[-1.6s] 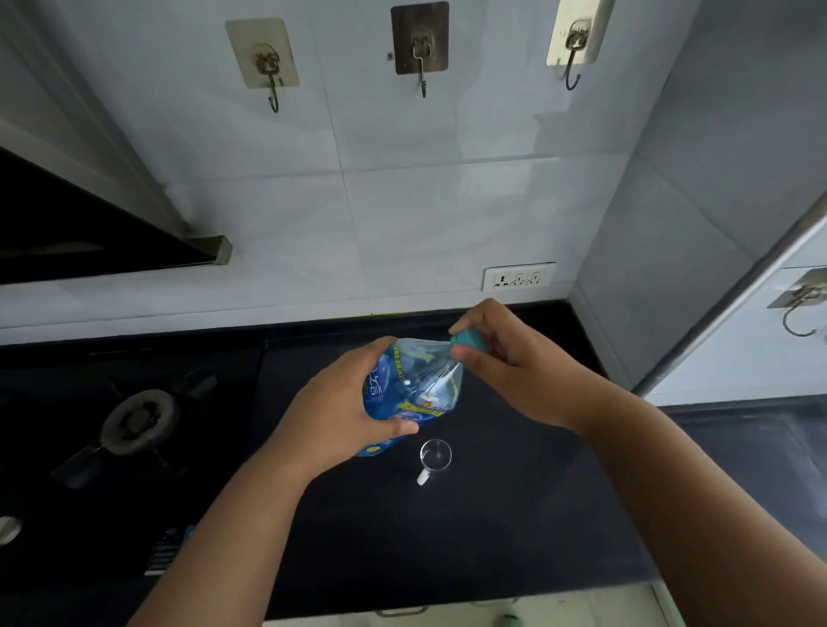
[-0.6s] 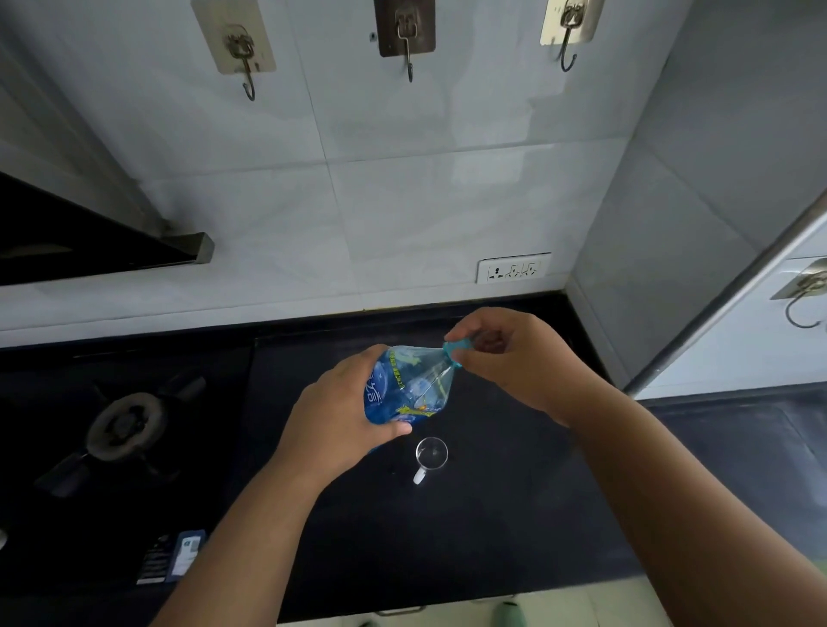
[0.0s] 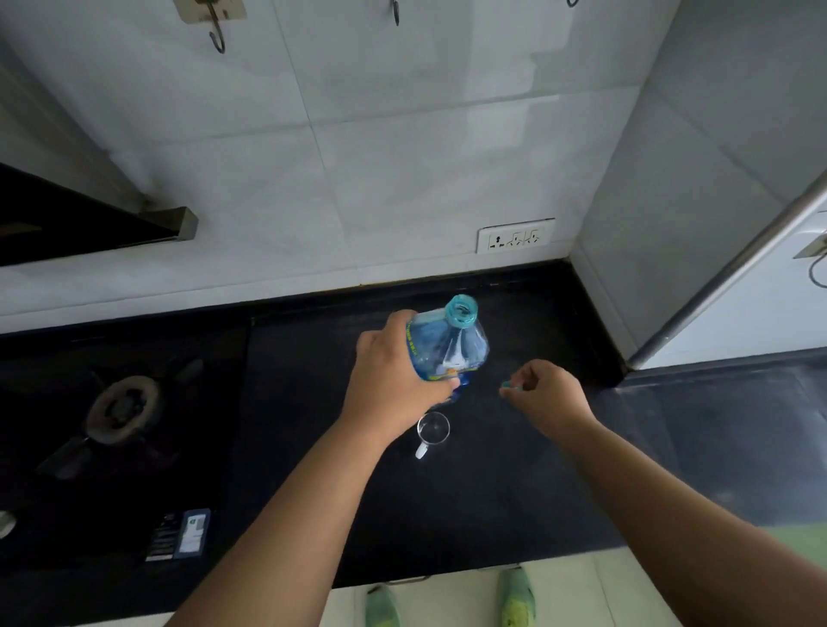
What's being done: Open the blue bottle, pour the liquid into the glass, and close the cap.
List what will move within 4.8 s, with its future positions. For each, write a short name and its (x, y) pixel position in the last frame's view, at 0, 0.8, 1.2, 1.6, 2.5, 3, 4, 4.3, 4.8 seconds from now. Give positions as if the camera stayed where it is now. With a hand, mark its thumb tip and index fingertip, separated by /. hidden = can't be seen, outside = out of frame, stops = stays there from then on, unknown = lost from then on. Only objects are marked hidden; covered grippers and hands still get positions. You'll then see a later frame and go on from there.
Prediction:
blue plastic bottle: (443, 352) (498, 416) (490, 420) (487, 418) (487, 339) (497, 335) (502, 331) stops
light blue bottle cap: (508, 385) (528, 407) stops
small clear glass with handle: (433, 429) (433, 429) (433, 429) (434, 426) (394, 351) (385, 353) stops
left hand: (454, 385)/(424, 320) (496, 442)/(474, 378) (410, 469)/(400, 455) (426, 450)/(428, 447) (379, 365)/(389, 388) stops
right hand: (501, 393)/(517, 391) (512, 452)/(517, 400) (486, 457)/(511, 400) (478, 454)/(500, 397) (489, 373)/(497, 299) (500, 369)/(487, 296) (507, 365)/(482, 296) stops

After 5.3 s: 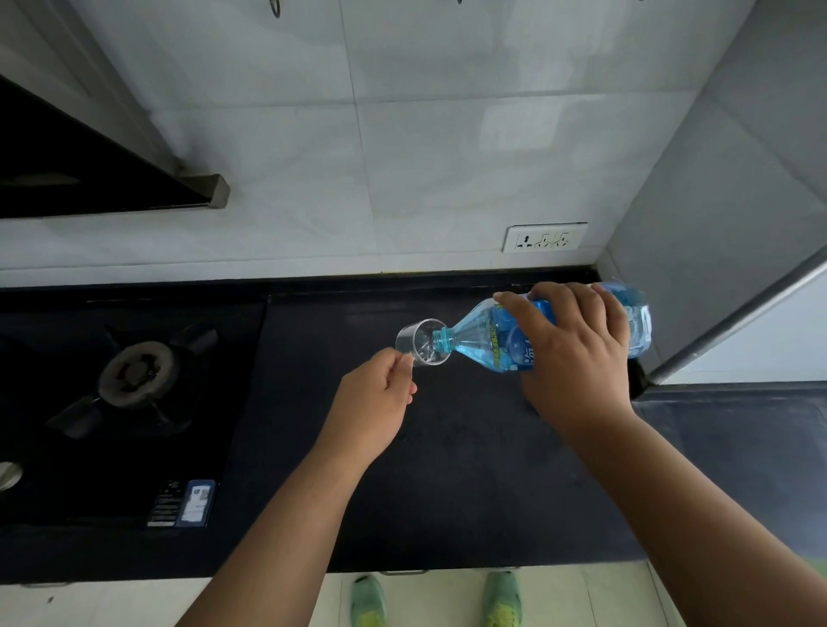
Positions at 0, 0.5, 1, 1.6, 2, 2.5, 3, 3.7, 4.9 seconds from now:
blue plastic bottle: (538, 328) (537, 327) (536, 330) (499, 356) (495, 407) (493, 422) (494, 425) (485, 438) (477, 403)
light blue bottle cap: (545, 408) (545, 408) (545, 408) (545, 408) (545, 408) (545, 408) (545, 408) (545, 408) (535, 352)
small clear glass with handle: (424, 341) (424, 342) (424, 345) (424, 353) (412, 399) (388, 421) (382, 423) stops
left hand: (407, 354)/(417, 377) (406, 354)/(417, 375) (405, 358)/(415, 380) (401, 367)/(414, 392) (394, 412)/(403, 436) (376, 439)/(387, 452) (379, 446)/(390, 452) (488, 479)/(472, 397) (494, 435)/(458, 370)
right hand: (535, 366)/(516, 295) (529, 367)/(514, 292) (532, 368)/(513, 297) (510, 385)/(515, 318) (490, 441)/(518, 383) (486, 454)/(510, 401) (486, 459)/(513, 406) (482, 474)/(491, 414) (520, 361)/(536, 344)

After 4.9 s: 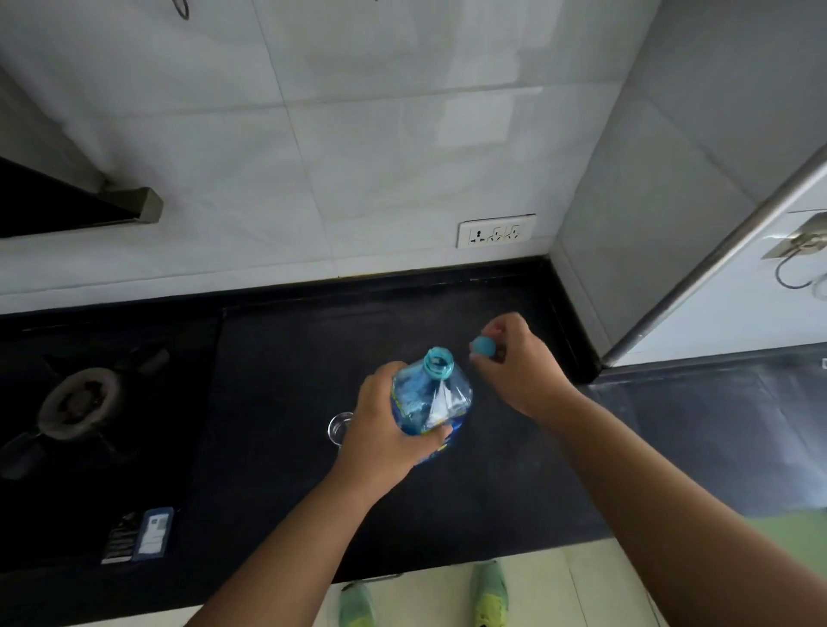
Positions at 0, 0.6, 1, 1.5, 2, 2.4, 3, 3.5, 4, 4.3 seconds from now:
blue plastic bottle: (430, 402) (403, 346) (369, 337) (345, 308) (344, 309) (351, 324) (329, 302) (331, 310) (314, 316) (281, 299)
light blue bottle cap: (483, 346) (458, 283) (438, 291) (403, 250) (401, 210) hidden hidden hidden hidden (333, 228)
left hand: (448, 433)/(409, 371) (414, 390)/(392, 276) (380, 390)/(367, 258) (358, 362)/(337, 224) (366, 364)/(344, 235) (364, 382)/(353, 250) (344, 353)/(333, 221) (345, 360)/(330, 219) (326, 365)/(316, 243) (318, 355)/(278, 227)
right hand: (471, 357)/(486, 338) (460, 304)/(447, 266) (463, 287)/(418, 283) (391, 213)/(427, 236) (375, 218)/(438, 242) (386, 203)/(453, 261) (398, 191)/(457, 260) (400, 204)/(449, 281) (425, 220)/(456, 296) (288, 321)/(355, 273)

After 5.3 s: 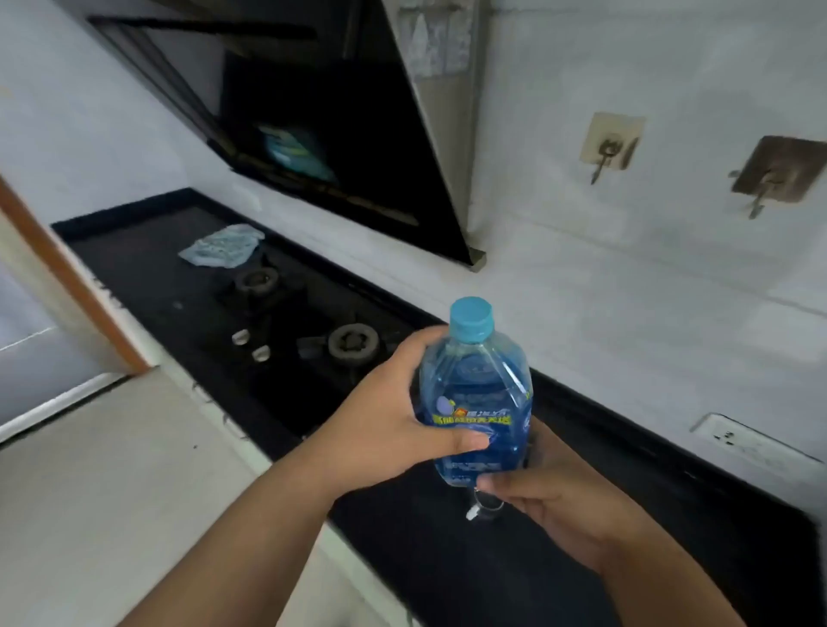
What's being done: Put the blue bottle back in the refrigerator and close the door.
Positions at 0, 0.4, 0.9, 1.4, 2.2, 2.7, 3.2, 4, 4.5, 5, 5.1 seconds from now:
blue plastic bottle: (476, 403) (149, 470) outside outside hidden hidden hidden hidden outside outside outside
light blue bottle cap: (472, 317) (43, 387) outside outside hidden hidden hidden hidden hidden outside outside
left hand: (478, 440)/(460, 339) (198, 494)/(149, 392) outside outside unknown
right hand: (480, 493)/(478, 420) (243, 540)/(231, 461) outside outside unknown

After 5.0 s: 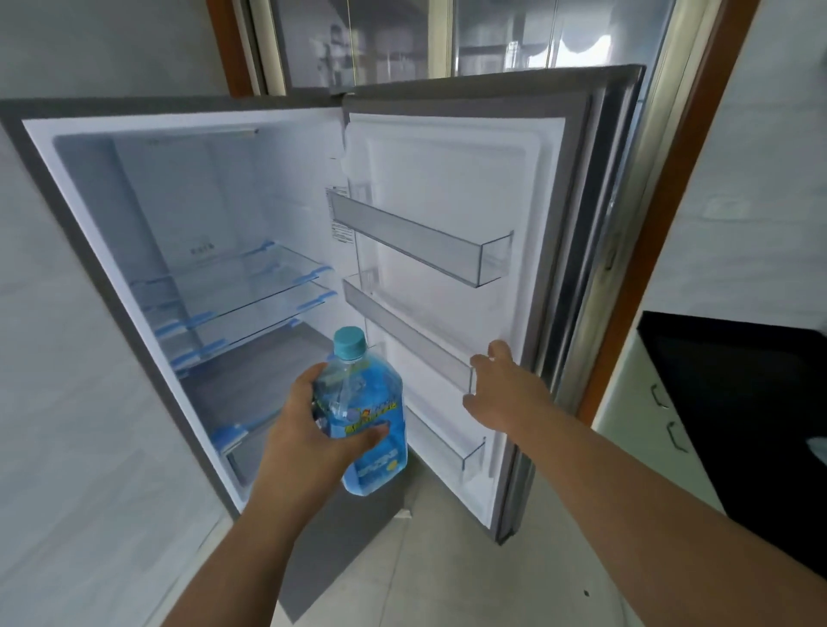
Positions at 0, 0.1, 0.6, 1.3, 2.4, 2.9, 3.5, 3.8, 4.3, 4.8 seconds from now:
blue plastic bottle: (362, 416) (365, 411) (321, 362) (234, 292) (211, 261) (217, 266) stops
light blue bottle cap: (349, 341) (355, 337) (302, 292) (204, 234) (193, 215) stops
dark gray upper refrigerator door: (472, 284) (481, 283) (508, 265) (471, 254) (471, 254) (471, 254) (471, 254) (471, 254) (469, 268) (464, 268)
left hand: (385, 431)/(337, 369) (387, 424)/(340, 363) (336, 371)/(298, 322) (239, 291)/(189, 247) (208, 260)/(179, 236) (282, 274)/(288, 262) (464, 243)/(466, 192) (463, 250)/(467, 202) (438, 255)/(437, 211) (544, 379)/(535, 361)
right hand: (473, 393)/(479, 364) (485, 378)/(494, 366) (474, 356)/(502, 324) (248, 333)/(243, 302) (227, 286)/(225, 276) (298, 271)/(305, 253) (503, 307)/(524, 290) (552, 303)/(588, 278) (573, 272)/(614, 259) (543, 302)/(573, 285)

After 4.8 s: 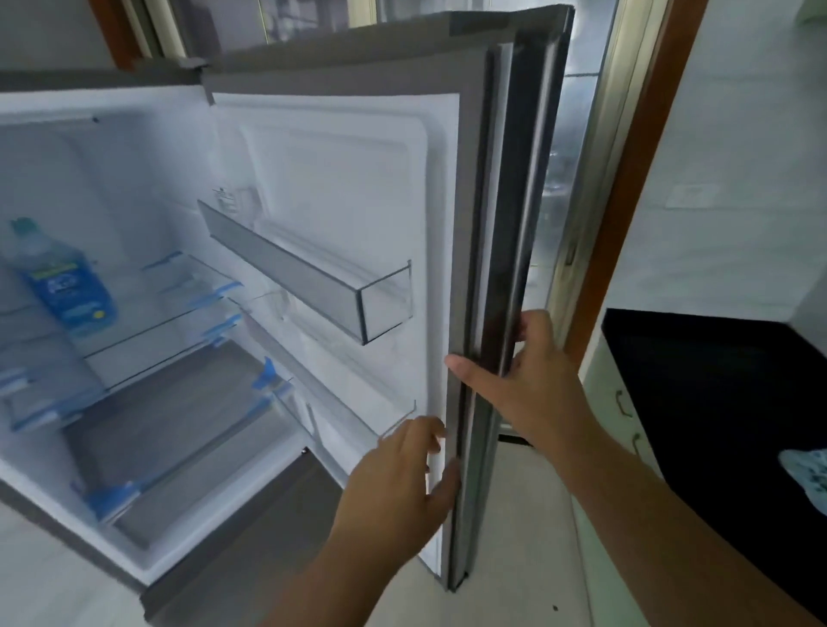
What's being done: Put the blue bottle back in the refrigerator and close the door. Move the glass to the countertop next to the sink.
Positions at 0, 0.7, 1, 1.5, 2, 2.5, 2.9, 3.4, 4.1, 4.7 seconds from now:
dark gray upper refrigerator door: (388, 284) (166, 315) (115, 303) (75, 281) outside outside hidden hidden hidden hidden
left hand: (457, 459)/(447, 431) (166, 575)/(83, 564) outside outside outside (225, 422)/(240, 396) outside unknown
right hand: (446, 358)/(494, 325) (89, 514)/(118, 478) (23, 435)/outside outside (4, 402)/outside (260, 412)/(288, 380) outside unknown

